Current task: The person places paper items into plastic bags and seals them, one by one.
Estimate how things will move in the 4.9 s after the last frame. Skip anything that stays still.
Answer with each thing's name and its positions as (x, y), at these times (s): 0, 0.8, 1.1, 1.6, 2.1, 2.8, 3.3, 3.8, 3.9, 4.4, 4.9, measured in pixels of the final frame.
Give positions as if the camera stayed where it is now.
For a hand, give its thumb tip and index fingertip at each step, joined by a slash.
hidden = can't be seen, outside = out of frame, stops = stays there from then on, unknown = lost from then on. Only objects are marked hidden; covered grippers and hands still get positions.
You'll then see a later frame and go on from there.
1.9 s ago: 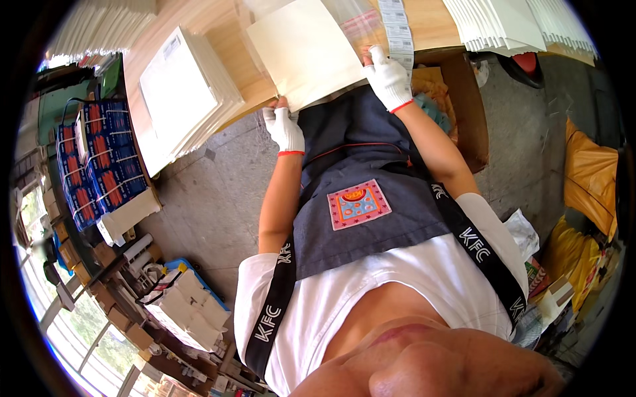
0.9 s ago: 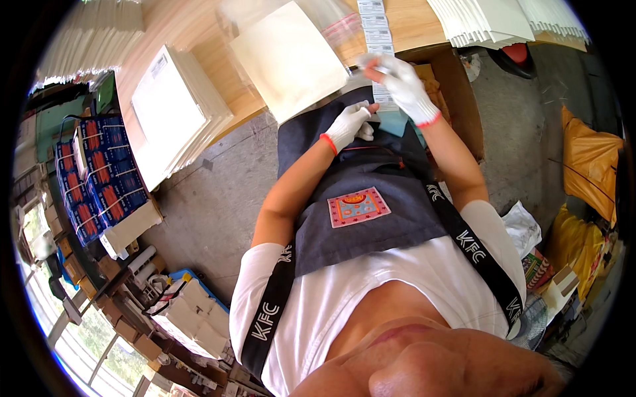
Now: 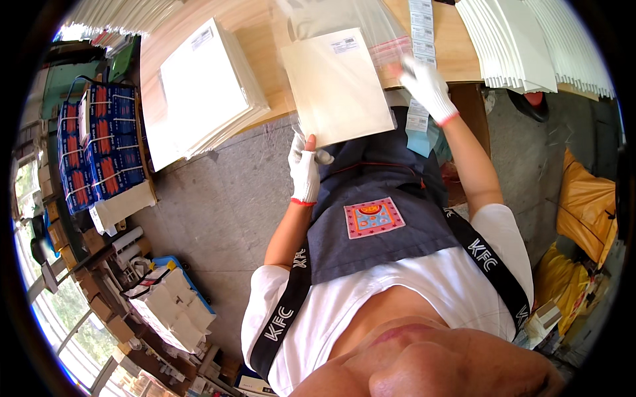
cream paper booklet in clear bag: (337, 86) (203, 84) stops
cream paper booklet: (519, 42) (519, 42) (519, 42) (537, 66) (463, 63) (391, 80) (388, 82) (347, 50) (339, 50) (339, 53) (338, 64)
clear plastic bag: hidden hidden (334, 34) (334, 34) (328, 24) (330, 25) (336, 39) (345, 56) (340, 57) (341, 61) (340, 72)
small white barcode sticker: (344, 45) (202, 33) stops
left hand: (312, 136)/(317, 134) (180, 153)/(173, 146) (240, 160)/(237, 152) (291, 132)/(289, 123) (338, 71)/(335, 61) (314, 70)/(324, 60) (346, 101)/(353, 96) (342, 115)/(345, 119) (332, 117)/(336, 121) (322, 117)/(329, 121) (306, 134)/(301, 125)
right hand: (390, 73)/(403, 73) (274, 79)/(268, 86) (516, 79)/(508, 74) (558, 82)/(553, 81) (518, 92)/(507, 80) (434, 105)/(426, 97) (432, 106)/(423, 100) (395, 100)/(381, 91) (381, 105)/(367, 100) (336, 118)/(335, 113) (470, 158)/(474, 152)

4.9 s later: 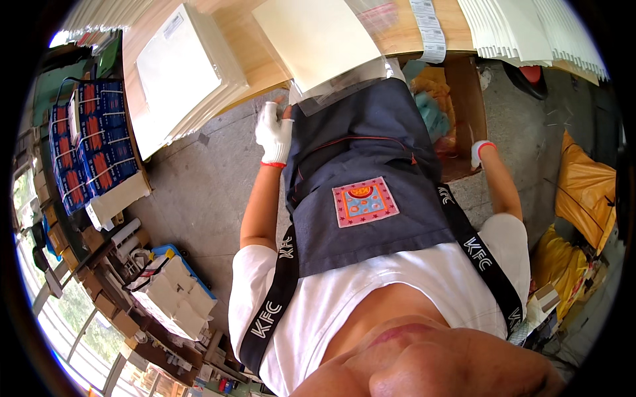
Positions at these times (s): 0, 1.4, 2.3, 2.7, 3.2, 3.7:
cream paper booklet: (316, 38) (308, 44) (317, 66) (317, 69) (190, 69) (173, 78)
clear plastic bag: (319, 46) (308, 44) (317, 66) (317, 69) (190, 69) (173, 78)
long strip of barcode labels: (431, 35) (437, 54) (405, 18) stops
small white barcode sticker: hidden (419, 100) (327, 37) (325, 22) (248, 17) (167, 29)
left hand: (288, 112)/(282, 103) (401, 86)/(403, 82) (303, 125)/(299, 131) (301, 124)/(302, 128) (159, 137)/(162, 121) (188, 155)/(185, 145)
right hand: (464, 130)/(469, 124) (432, 98)/(438, 93) (332, 26)/(330, 28) (351, 24)/(360, 15) (260, 60)/(266, 69) (348, 41)/(333, 47)

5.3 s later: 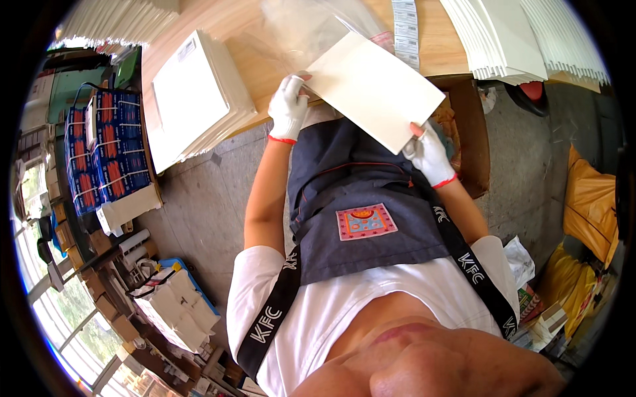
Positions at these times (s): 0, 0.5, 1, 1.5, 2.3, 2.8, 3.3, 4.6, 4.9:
cream paper booklet: (374, 91) (359, 83) (331, 101) (352, 92) (331, 62) (330, 59) (328, 66) (324, 70) (324, 70)
clear plastic bag: (303, 42) (310, 44) (288, 69) (310, 73) (332, 69) (332, 66) (331, 74) (324, 70) (324, 70)
long strip of barcode labels: (405, 38) (405, 38) (405, 38) (405, 38) (405, 38) (405, 38) (405, 38) (412, 77) (415, 60)
left hand: (299, 92)/(308, 84) (331, 107)/(336, 102) (300, 119)/(300, 113) (329, 121)/(327, 113) (317, 122)/(323, 126) (312, 124)/(319, 126) (293, 129)/(292, 124) (341, 129)/(344, 125) (404, 114)/(405, 116)
right hand: (412, 125)/(406, 118) (400, 119)/(392, 110) (371, 131)/(367, 130) (387, 140)/(382, 135) (355, 101)/(345, 88) (320, 125)/(324, 118) (474, 168)/(480, 164) (408, 116)/(425, 98) (422, 132)/(427, 125)

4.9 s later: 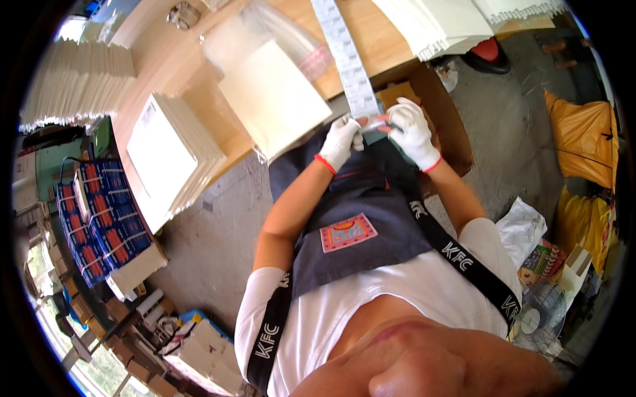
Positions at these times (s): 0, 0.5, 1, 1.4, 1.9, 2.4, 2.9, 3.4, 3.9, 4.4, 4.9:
cream paper booklet: (274, 100) (274, 98) (283, 125) (280, 126) (158, 154) (160, 159) stops
cream paper booklet: (452, 20) (452, 20) (452, 20) (452, 20) (452, 20) (452, 20) (452, 20) outside outside (207, 136) (199, 160)
clear plastic bag: (274, 100) (274, 98) (283, 125) (280, 126) (158, 154) (160, 159) stops
long strip of barcode labels: (349, 66) (331, 47) stops
small white barcode sticker: (374, 122) (323, 81) (285, 82) (276, 82) (210, 94) (146, 115) stops
left hand: (363, 119)/(364, 120) (291, 143)/(293, 141) (286, 181)/(289, 183) (283, 180)/(285, 175) (153, 215)/(151, 202) (181, 231)/(178, 220) (266, 169)/(265, 159) (285, 114)/(275, 98) (275, 114)/(265, 99) (289, 104)/(274, 97) (294, 102)/(276, 94)
right hand: (384, 131)/(387, 122) (333, 72)/(329, 71) (283, 74)/(286, 76) (316, 77)/(328, 72) (213, 132)/(218, 137) (269, 112)/(261, 116) (485, 34)/(481, 42) (479, 32)/(474, 36) (466, 5)/(467, 9) (326, 44)/(318, 46) (327, 51)/(324, 54)

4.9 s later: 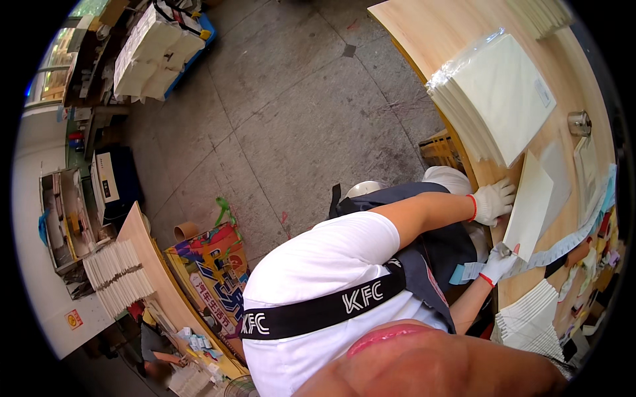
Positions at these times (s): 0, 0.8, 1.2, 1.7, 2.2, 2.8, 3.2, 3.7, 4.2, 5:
cream paper booklet: (529, 205) (527, 207) (522, 254) (519, 249) (519, 219) (522, 227) (519, 227) (506, 251) (493, 241) (495, 253)
clear plastic bag: hidden hidden (538, 188) (546, 190) (548, 179) (545, 177) (547, 181) (537, 186) (539, 187) (525, 185)
left hand: (498, 220)/(507, 206) (493, 221)/(508, 204) (500, 198)/(506, 196) (500, 199)/(506, 199) (500, 196)/(508, 198) (504, 202)/(511, 199) (504, 203)/(510, 200) (499, 186)/(508, 186) (496, 173)/(505, 177) (480, 211)/(483, 213)
right hand: (520, 244)/(517, 238) (514, 241)/(512, 236) (501, 288)/(505, 277) (498, 282)/(501, 270) (504, 248)/(503, 244) (507, 259)/(506, 255) (500, 260)/(502, 256) (497, 294)/(502, 280) (484, 276)/(486, 267) (472, 287)/(475, 278)

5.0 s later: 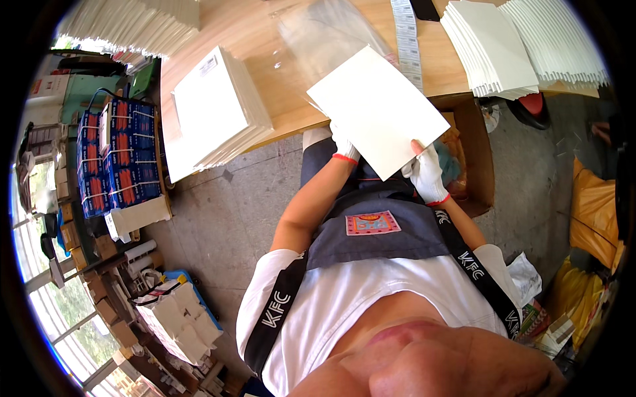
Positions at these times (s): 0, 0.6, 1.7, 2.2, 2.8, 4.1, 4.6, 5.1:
cream paper booklet: (379, 110) (341, 74) (340, 80) (334, 86) (334, 88) (340, 112) (338, 112) (198, 96)
clear plastic bag: (328, 55) (340, 78) (342, 87) (334, 86) (334, 88) (340, 112) (338, 112) (198, 96)
long strip of barcode labels: (407, 48) (407, 48) (407, 48) (407, 48) (412, 95) (405, 54) stops
small white barcode sticker: hidden hidden hidden hidden (402, 138) (344, 75) (338, 73) (192, 46)
left hand: (348, 114)/(353, 109) (330, 133)/(335, 134) (309, 143)/(310, 138) (316, 142)/(317, 136) (327, 140)/(328, 135) (324, 159)/(328, 158) (323, 154)/(325, 153) (182, 159)/(178, 147)
right hand: (415, 144)/(409, 136) (354, 121)/(346, 109) (470, 148)/(473, 145) (383, 119)/(386, 115) (415, 111)/(426, 100) (349, 66)/(350, 68) (387, 103)/(403, 105) (251, 104)/(259, 108)

